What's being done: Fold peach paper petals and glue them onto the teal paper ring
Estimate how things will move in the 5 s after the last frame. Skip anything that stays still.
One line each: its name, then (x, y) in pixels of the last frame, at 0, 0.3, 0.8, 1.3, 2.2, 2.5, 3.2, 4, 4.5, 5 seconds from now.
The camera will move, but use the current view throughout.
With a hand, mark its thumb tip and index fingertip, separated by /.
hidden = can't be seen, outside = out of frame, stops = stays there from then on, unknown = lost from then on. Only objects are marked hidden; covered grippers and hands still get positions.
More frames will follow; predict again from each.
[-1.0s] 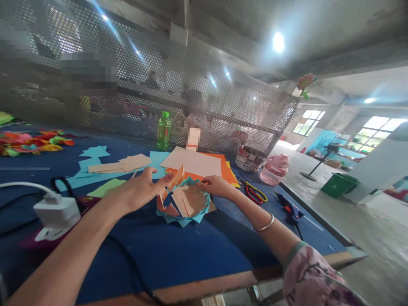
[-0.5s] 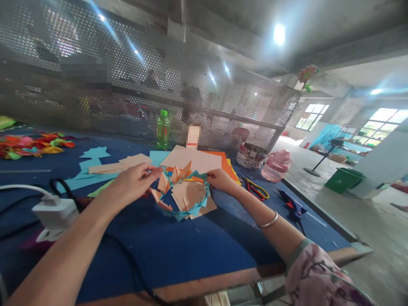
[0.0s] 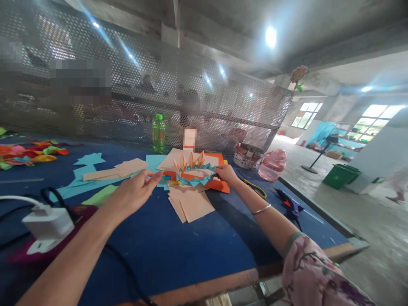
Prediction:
peach paper sheet: (196, 205) (196, 205) (196, 205) (197, 207) (191, 198) (194, 196) stops
left hand: (162, 174)/(157, 179) (168, 178)/(163, 182) (177, 188)/(177, 191) (183, 194)/(184, 192) (191, 197)/(188, 194) (188, 198)/(187, 196) (182, 198)/(185, 194) (194, 198)/(193, 193) stops
right hand: (210, 171)/(211, 170) (212, 170)/(214, 169) (213, 177)/(212, 176) (207, 195)/(204, 196) (201, 197)/(199, 198) (203, 195)/(204, 196) (202, 204)/(198, 195) (203, 193)/(205, 197) (204, 191)/(201, 194) (203, 192)/(202, 201)

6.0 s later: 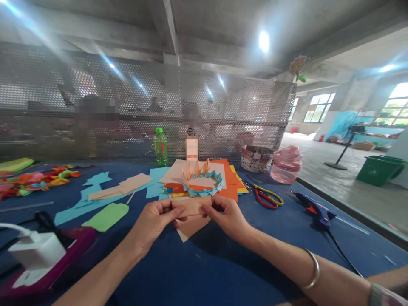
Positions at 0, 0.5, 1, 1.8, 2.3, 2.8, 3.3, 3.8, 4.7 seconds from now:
peach paper sheet: (191, 207) (189, 205) (188, 205) (193, 211) (193, 211) (192, 211) (188, 205) (184, 202) (187, 205)
left hand: (190, 207)/(187, 211) (186, 204)/(186, 207) (182, 202)/(182, 210) (184, 205)/(184, 219) (184, 204)/(184, 217) (184, 205)/(183, 217) (182, 202)/(182, 208) (180, 200)/(181, 202) (186, 204)/(185, 207)
right hand: (202, 206)/(208, 215) (205, 202)/(208, 213) (206, 148)/(208, 148) (197, 151)/(199, 149) unknown

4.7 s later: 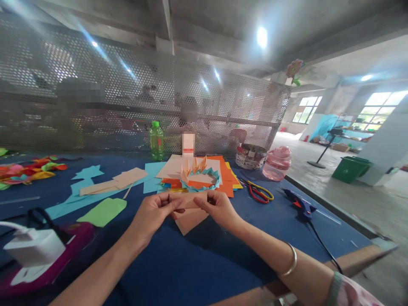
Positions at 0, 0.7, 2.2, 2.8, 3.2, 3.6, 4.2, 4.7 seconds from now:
left hand: (188, 200)/(186, 202) (188, 199)/(187, 200) (192, 205)/(193, 204) (194, 209)/(194, 206) (194, 211)/(192, 205) (194, 210)/(192, 203) (192, 210)/(189, 205) (190, 206)/(184, 204)
right hand: (194, 199)/(201, 208) (196, 197)/(196, 205) (195, 201)/(197, 211) (195, 202)/(196, 212) (195, 202)/(198, 213) (196, 201)/(199, 213) (190, 209)/(192, 207) (191, 207)/(193, 207)

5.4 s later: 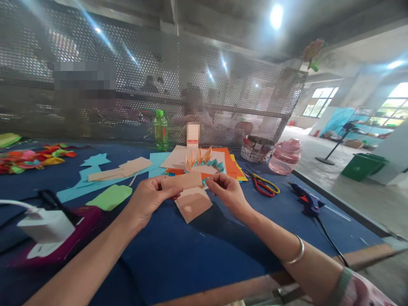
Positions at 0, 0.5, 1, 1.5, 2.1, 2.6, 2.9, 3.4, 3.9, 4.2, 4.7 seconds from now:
peach paper sheet: (184, 182) (192, 192) (197, 186) (196, 187) (193, 192) (192, 188) (188, 184) (185, 192) (181, 187) (186, 184) (186, 186)
left hand: (186, 188)/(180, 185) (195, 199)/(192, 195) (192, 195)/(186, 188) (188, 194)/(183, 184) (196, 200)/(190, 188) (190, 196)/(183, 187) (188, 191)/(180, 184) (177, 190)/(177, 188) (168, 183)/(172, 183) (170, 181)/(174, 175) (184, 185)/(178, 175)
right hand: (206, 181)/(209, 186) (193, 199)/(191, 195) (198, 193)/(197, 189) (198, 193)/(196, 188) (192, 199)/(193, 197) (196, 193)/(197, 194) (200, 188)/(208, 194) (202, 187)/(202, 187) (197, 191)/(198, 204) (198, 191)/(202, 199) (198, 191)/(204, 198)

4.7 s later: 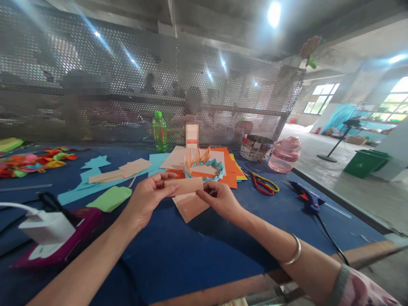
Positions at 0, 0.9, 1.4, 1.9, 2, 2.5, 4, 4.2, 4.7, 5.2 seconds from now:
peach paper sheet: (184, 186) (177, 206) (176, 202) (174, 203) (172, 204) (169, 201) (169, 209) stops
red and yellow handled scissors: (261, 183) (261, 183) (261, 181) (257, 177) (255, 171) (202, 201) (208, 205) stops
left hand: (182, 185)/(177, 176) (189, 192)/(190, 192) (188, 188)/(188, 192) (187, 188)/(187, 193) (187, 187)/(187, 192) (183, 184)/(184, 186) (187, 191)/(189, 195) (186, 191)/(188, 195) stops
right hand: (197, 191)/(202, 198) (218, 181)/(216, 187) (261, 183)/(261, 179) (251, 179)/(252, 172) (247, 172)/(251, 163) (191, 202)/(195, 190) (197, 213)/(203, 212) (197, 214)/(202, 211) stops

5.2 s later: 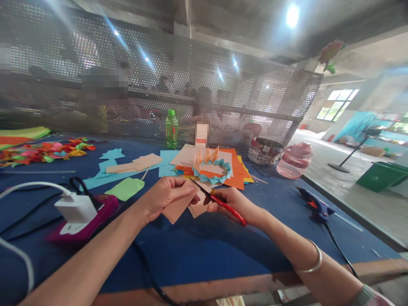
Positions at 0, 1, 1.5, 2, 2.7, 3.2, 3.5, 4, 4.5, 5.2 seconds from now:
peach paper sheet: (180, 203) (180, 197) (193, 189) (198, 184) (202, 188) (203, 189) (203, 193) (200, 189) (201, 186) (203, 186)
red and yellow handled scissors: (219, 202) (274, 191) (272, 192) stops
left hand: (199, 188)/(198, 194) (195, 181)/(193, 185) (192, 178)/(193, 177) (194, 178)/(198, 180) (198, 182)/(199, 186) (201, 187)/(202, 183) (207, 200)/(209, 189) (206, 204)/(206, 202) (203, 191)/(207, 191) (209, 202)/(212, 193)
right hand: (204, 210)/(207, 208) (271, 186)/(275, 185) (196, 201)/(197, 197) (209, 186)/(208, 189) (213, 190)/(212, 192) (214, 189)/(212, 192) (213, 191)/(209, 193) (207, 206)/(198, 208) (207, 198)/(206, 196) (207, 195)/(210, 199)

